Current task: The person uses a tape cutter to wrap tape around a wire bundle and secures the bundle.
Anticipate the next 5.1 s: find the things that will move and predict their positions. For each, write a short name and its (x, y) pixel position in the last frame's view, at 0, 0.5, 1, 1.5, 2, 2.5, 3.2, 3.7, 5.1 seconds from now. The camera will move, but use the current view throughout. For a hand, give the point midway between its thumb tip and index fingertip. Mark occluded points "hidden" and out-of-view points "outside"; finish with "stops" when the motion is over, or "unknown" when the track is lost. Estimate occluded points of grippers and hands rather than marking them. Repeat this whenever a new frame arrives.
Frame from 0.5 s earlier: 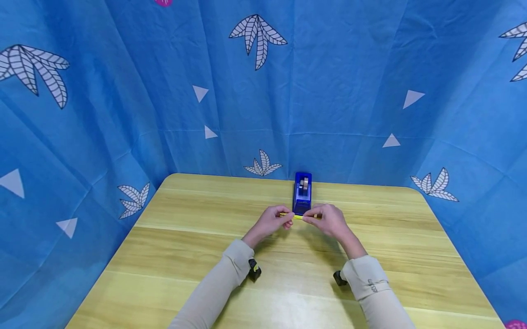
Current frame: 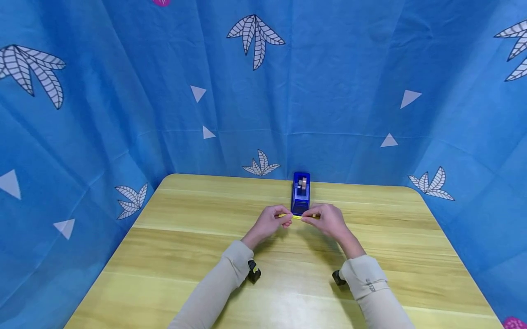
left hand: (295, 216) (295, 217) (294, 217) (293, 217) (290, 217) (286, 216) (285, 215) (285, 214) (283, 219)
right hand: (303, 218) (303, 219) (303, 219) (303, 220) (307, 220) (314, 219) (316, 218) (316, 216) (312, 222)

